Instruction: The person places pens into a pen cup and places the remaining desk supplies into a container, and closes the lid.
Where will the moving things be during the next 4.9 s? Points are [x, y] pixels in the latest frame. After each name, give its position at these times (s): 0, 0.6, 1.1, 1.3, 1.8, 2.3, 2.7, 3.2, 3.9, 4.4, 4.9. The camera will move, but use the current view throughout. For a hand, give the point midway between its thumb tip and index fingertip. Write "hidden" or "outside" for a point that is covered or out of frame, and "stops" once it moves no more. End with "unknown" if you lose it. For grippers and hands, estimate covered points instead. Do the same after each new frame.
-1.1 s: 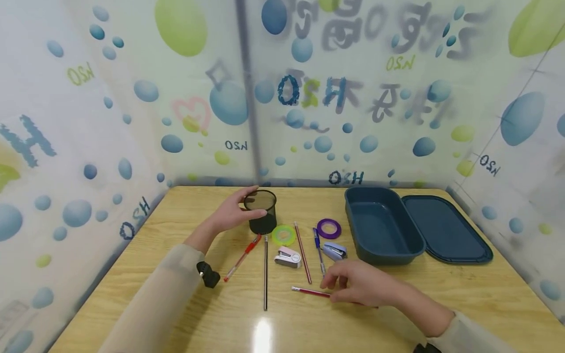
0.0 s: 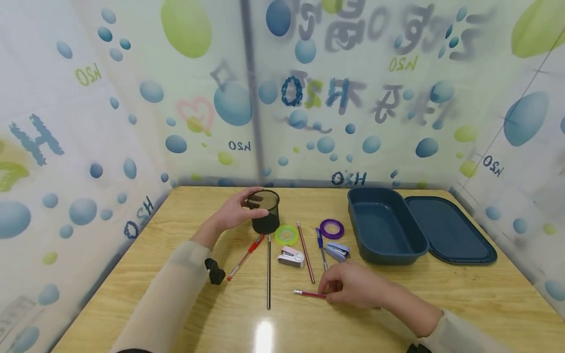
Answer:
red striped pencil: [332, 298] [334, 291] [322, 233] [314, 218] [298, 180] [285, 177] [278, 190] [274, 204] stops
right hand: [319, 299] [317, 284] [313, 227] [306, 209] [295, 174] [284, 170] [276, 184] [277, 195] [292, 207] [301, 224] [311, 229]

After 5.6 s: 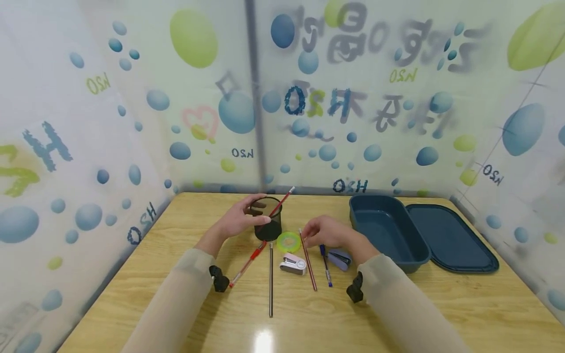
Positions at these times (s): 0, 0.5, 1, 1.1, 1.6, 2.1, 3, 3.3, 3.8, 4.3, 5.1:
red striped pencil: [308, 260] [309, 259] [312, 256] [313, 256] [314, 252] [313, 252] [312, 247] [313, 241] [312, 228] [306, 202] [298, 185]
right hand: [299, 243] [299, 244] [300, 242] [299, 242] [299, 241] [299, 242] [299, 233] [301, 229] [305, 217] [303, 194] [298, 178]

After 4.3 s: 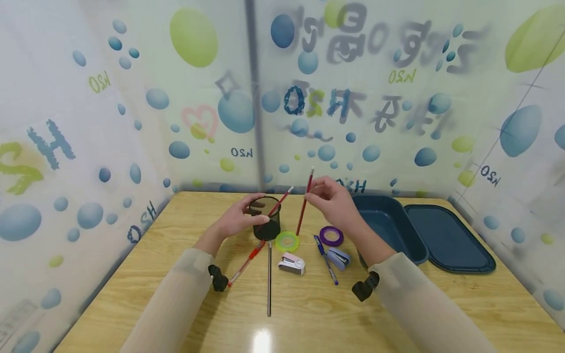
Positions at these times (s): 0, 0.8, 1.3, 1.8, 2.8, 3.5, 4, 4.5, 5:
red striped pencil: [305, 202] [297, 184] [291, 188] [287, 197] [277, 207] stops
blue ballpoint pen: [326, 260] [326, 260] [326, 260] [326, 260] [326, 260] [326, 260] [327, 260] [319, 260] [311, 259]
right hand: [302, 193] [297, 177] [294, 181] [294, 188] [310, 206] [315, 230] [313, 239] [312, 245] [311, 247]

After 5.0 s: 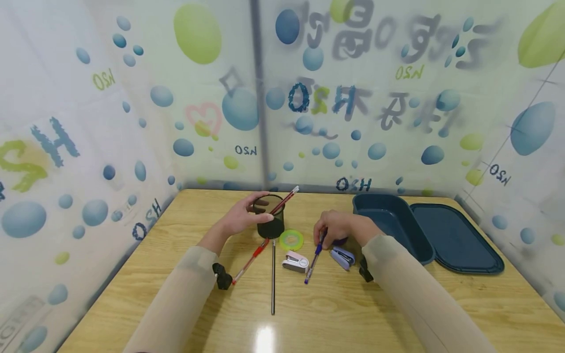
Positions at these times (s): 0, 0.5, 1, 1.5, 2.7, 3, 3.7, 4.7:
blue ballpoint pen: [315, 258] [315, 257] [317, 255] [319, 249] [300, 195] [290, 198] [276, 212] [276, 212]
right hand: [315, 246] [315, 245] [321, 239] [321, 234] [308, 184] [298, 188] [298, 193] [303, 213]

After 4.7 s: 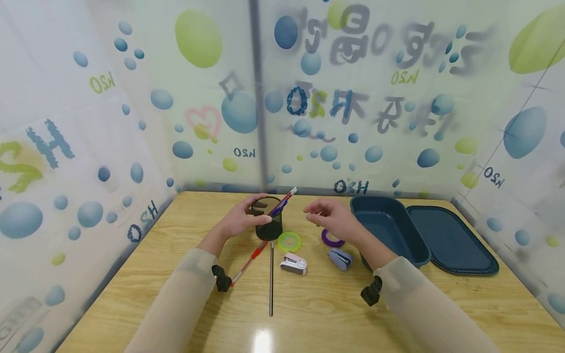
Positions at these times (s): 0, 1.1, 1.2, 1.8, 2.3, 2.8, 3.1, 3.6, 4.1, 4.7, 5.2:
black striped pencil: [271, 278] [271, 278] [271, 278] [272, 284] [270, 287] [270, 289] [267, 292] [256, 292] [253, 287] [250, 276] [266, 265]
right hand: [301, 214] [269, 248] [269, 248] [266, 252] [266, 255] [267, 256] [267, 258] [265, 261] [265, 256] [265, 254] [277, 243]

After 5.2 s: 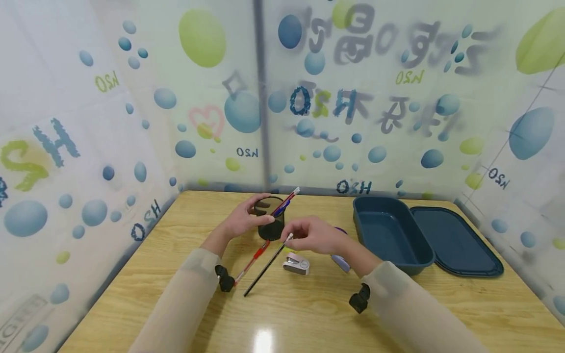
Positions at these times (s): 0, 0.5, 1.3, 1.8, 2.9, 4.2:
black striped pencil: [268, 265] [290, 239] [299, 194] [282, 211] stops
right hand: [280, 243] [299, 216] [311, 180] [305, 188] [278, 233] [262, 251]

